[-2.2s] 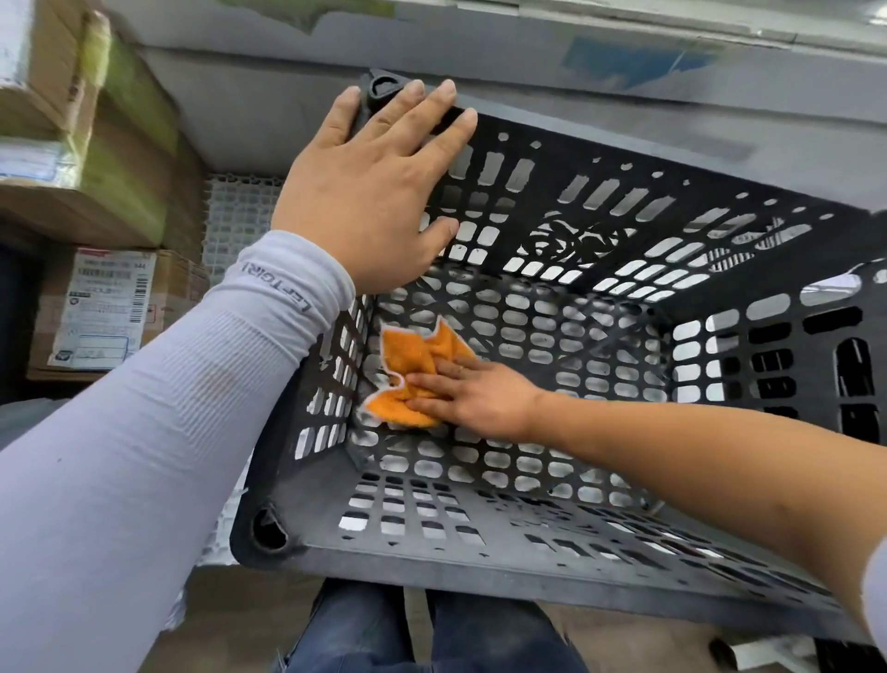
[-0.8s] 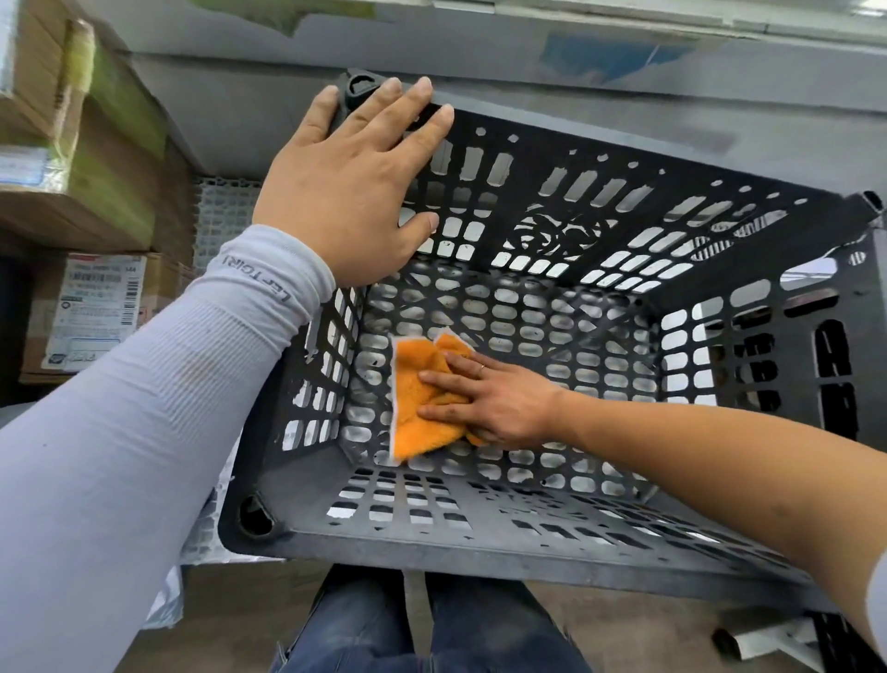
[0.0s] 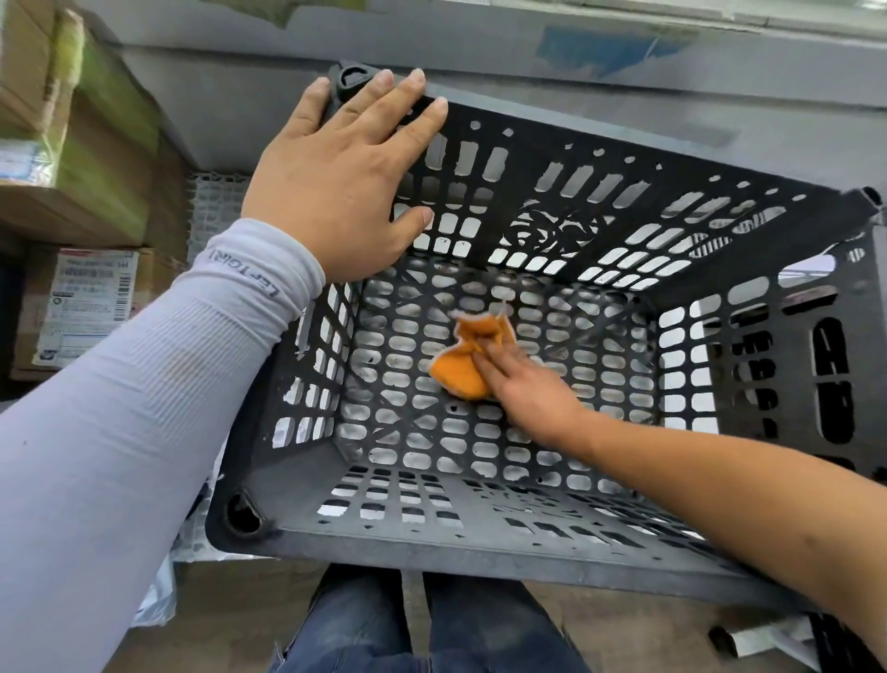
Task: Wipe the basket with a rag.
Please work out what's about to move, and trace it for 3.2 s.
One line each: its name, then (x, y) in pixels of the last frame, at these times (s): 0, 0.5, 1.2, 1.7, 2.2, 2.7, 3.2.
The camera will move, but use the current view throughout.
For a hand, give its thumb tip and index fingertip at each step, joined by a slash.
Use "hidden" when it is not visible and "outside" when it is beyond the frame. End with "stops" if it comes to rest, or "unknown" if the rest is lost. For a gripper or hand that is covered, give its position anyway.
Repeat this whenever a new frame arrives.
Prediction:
orange rag: (471, 357) (466, 365) (400, 369) (465, 188) (469, 228) (469, 212) (491, 172)
left hand: (428, 199)/(435, 86) (428, 199)/(435, 86) (432, 199)/(437, 83) (431, 183)/(433, 69) stops
right hand: (493, 384)/(470, 339) (507, 382)/(465, 353) (417, 392)/(392, 361) (480, 222)/(454, 169) (483, 256)/(450, 223) (499, 246)/(486, 209) (439, 227)/(490, 163)

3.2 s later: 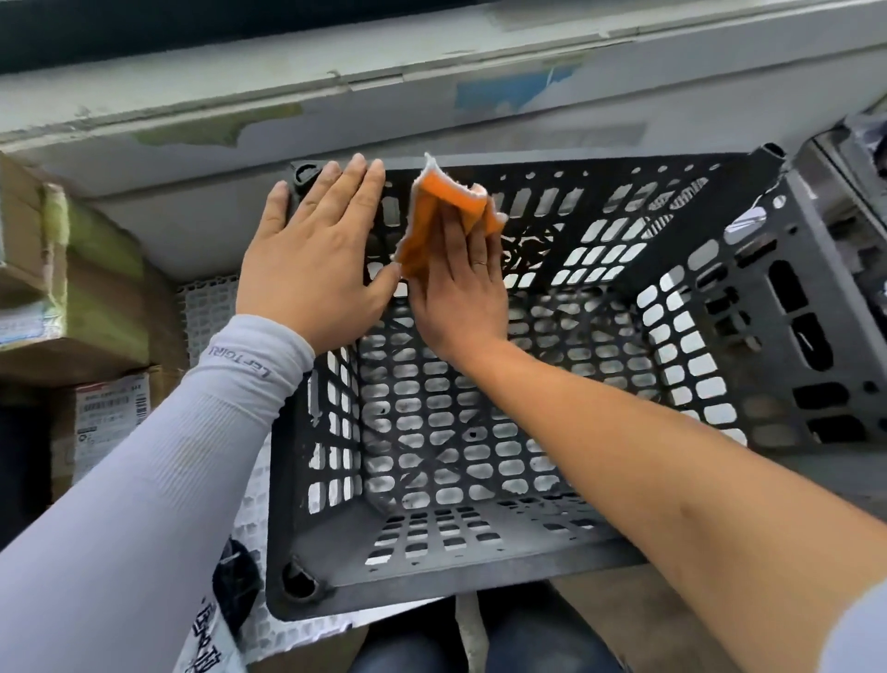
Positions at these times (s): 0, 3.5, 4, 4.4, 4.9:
orange rag: (443, 215) (415, 264) (440, 266) (461, 267) (488, 268)
left hand: (398, 251)/(370, 150) (397, 211)/(376, 163) stops
right hand: (411, 274)/(441, 209) (477, 242)/(462, 261) unknown

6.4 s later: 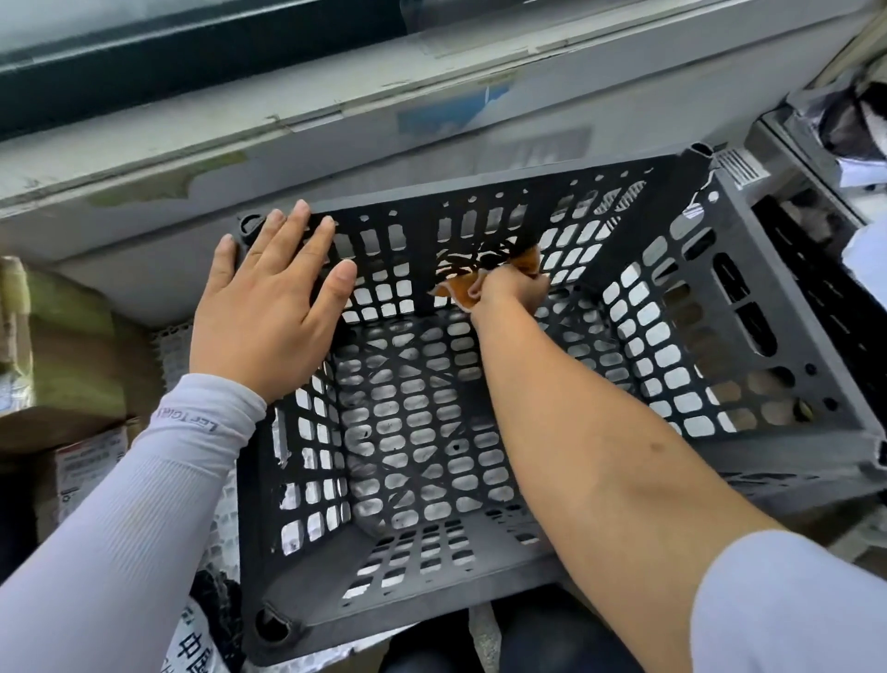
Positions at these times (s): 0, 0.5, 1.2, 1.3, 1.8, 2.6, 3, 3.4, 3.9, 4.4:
black plastic basket: (499, 389) (498, 397) (503, 391) (502, 390) (508, 384) (540, 366) (538, 367) (532, 374) (541, 373) (541, 376)
orange rag: (481, 279) (495, 268) (593, 213) (592, 216) (535, 253) (562, 239) (549, 255) (562, 235) (521, 258) (627, 211)
left hand: (344, 262)/(323, 213) (345, 262)/(324, 213) (348, 264)/(325, 212) (349, 267)/(325, 212) (408, 258)/(391, 189) (550, 167)/(566, 138) (551, 126)/(562, 173) (550, 128)/(559, 182) (555, 218)/(575, 154) (552, 218)/(544, 161)
right hand: (508, 282)/(515, 267) (546, 253)/(534, 258) (603, 217)/(613, 216) (609, 229)/(608, 230) (568, 231)/(567, 232) (532, 224)/(562, 221) (519, 259)/(533, 235) (539, 229)/(553, 214) (513, 259)/(511, 246) (590, 214)/(602, 196)

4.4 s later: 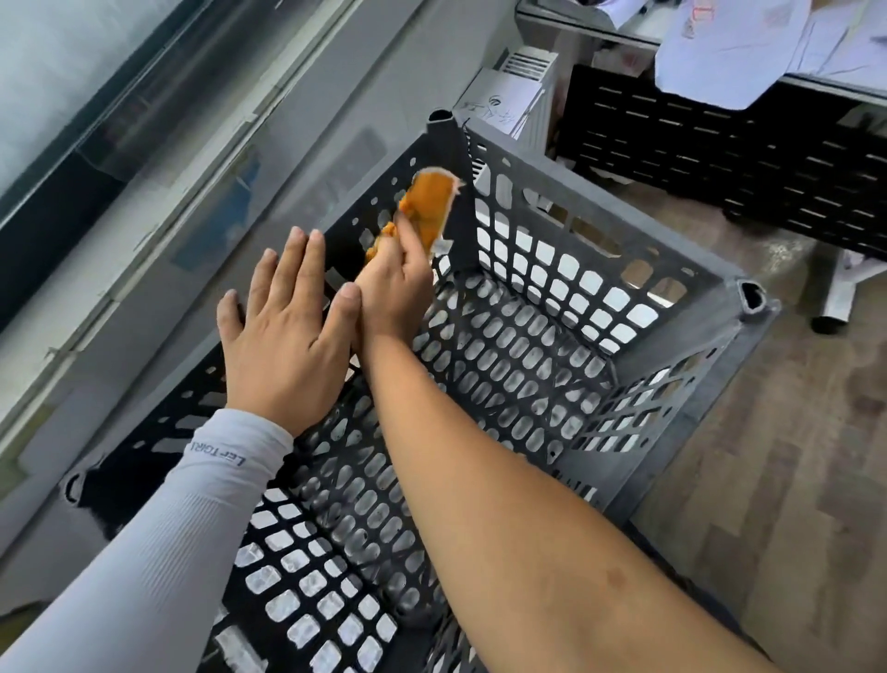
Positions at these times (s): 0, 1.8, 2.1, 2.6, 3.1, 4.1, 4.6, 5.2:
black plastic basket: (443, 419) (445, 419) (443, 418) (447, 418) (441, 428) (398, 459) (378, 459) (380, 457)
orange rag: (424, 211) (433, 272) (441, 228) (440, 239) (439, 271) (442, 236) (484, 246) (488, 246)
left hand: (343, 286)/(311, 229) (381, 299)/(314, 228) (382, 299)/(316, 229) (387, 300)/(314, 229) (391, 303)/(313, 228) (381, 298)/(306, 227) (376, 297)/(302, 230) (374, 302)/(297, 230)
right hand: (391, 239)/(396, 210) (411, 291)/(423, 287) (411, 247)/(424, 222) (402, 260)/(408, 251) (411, 286)/(410, 282) (460, 242)/(448, 209) (490, 284)/(468, 224) (509, 297)/(472, 271)

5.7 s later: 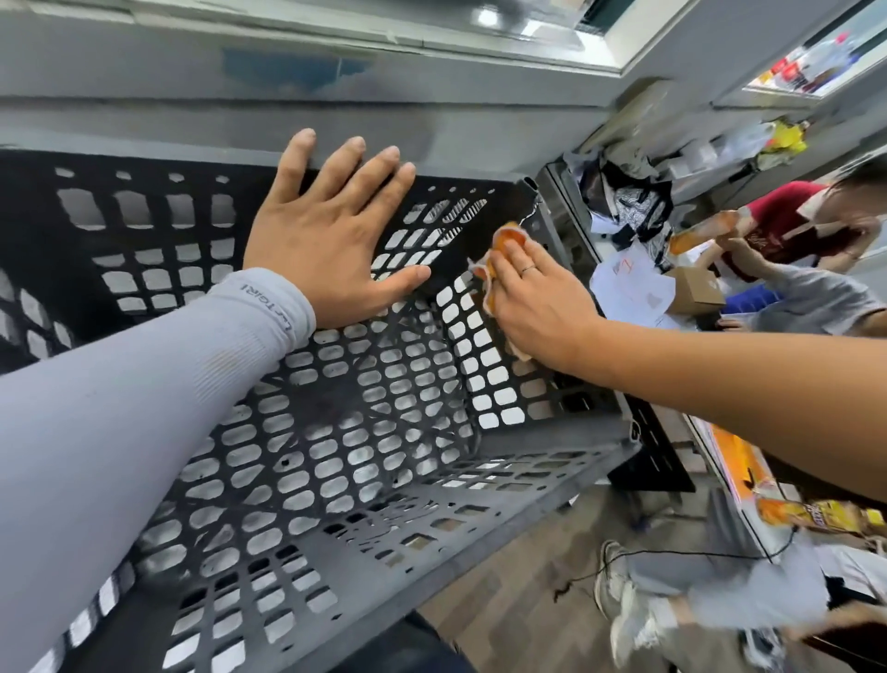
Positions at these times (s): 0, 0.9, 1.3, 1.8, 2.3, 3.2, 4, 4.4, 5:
orange rag: (503, 257) (467, 262) (478, 361) (468, 344) (467, 314) (467, 328) (492, 379) (463, 369) (462, 329)
right hand: (498, 302)/(489, 261) (463, 306)/(469, 288) (499, 399)/(496, 394) (463, 372)/(454, 347) (463, 357)/(453, 335) (461, 346)/(448, 326) (508, 419)/(500, 413) (465, 371)/(448, 354) (452, 359)/(456, 336)

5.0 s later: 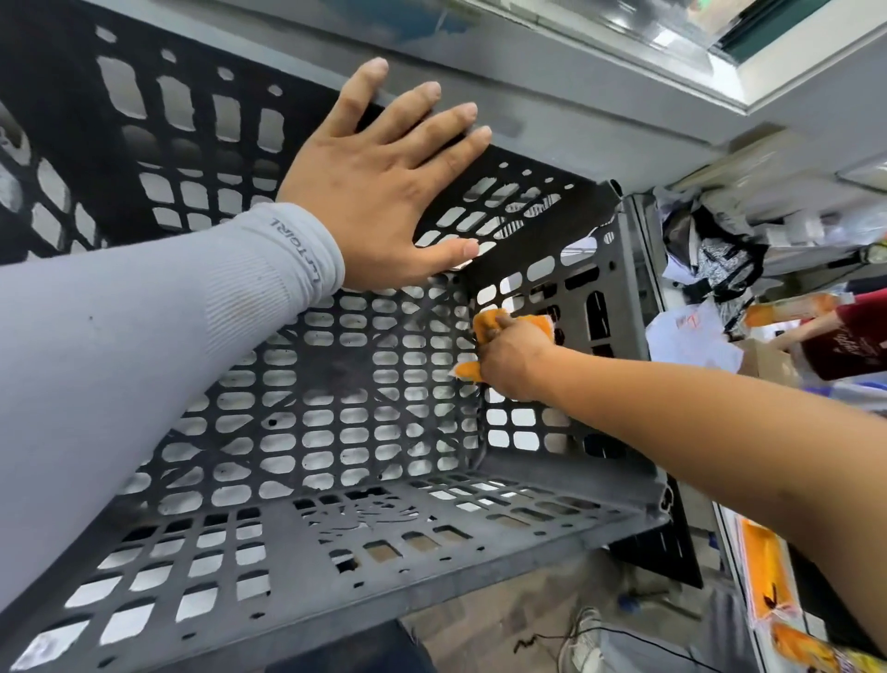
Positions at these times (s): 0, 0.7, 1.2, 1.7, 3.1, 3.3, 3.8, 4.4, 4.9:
black plastic basket: (326, 364) (317, 361) (319, 365) (325, 354) (295, 401) (300, 401) (289, 396) (328, 388) (320, 397)
orange rag: (496, 337) (502, 377) (497, 344) (498, 314) (328, 175) (351, 193) (501, 256) (518, 228) (430, 205)
left hand: (480, 236)/(481, 113) (482, 235)/(482, 113) (470, 237)/(480, 118) (411, 185)/(469, 102) (162, 244)/(108, 58) (171, 215)/(175, 63) (191, 178)/(246, 95) (195, 239)/(190, 128) (150, 290)/(90, 163)
right hand: (476, 365)/(488, 342) (489, 400)/(490, 387) (509, 386)/(504, 380) (504, 345)/(501, 334) (340, 206)/(322, 178) (343, 234)/(334, 200) (436, 336)/(476, 266) (487, 315)/(520, 244) (426, 296)/(431, 208)

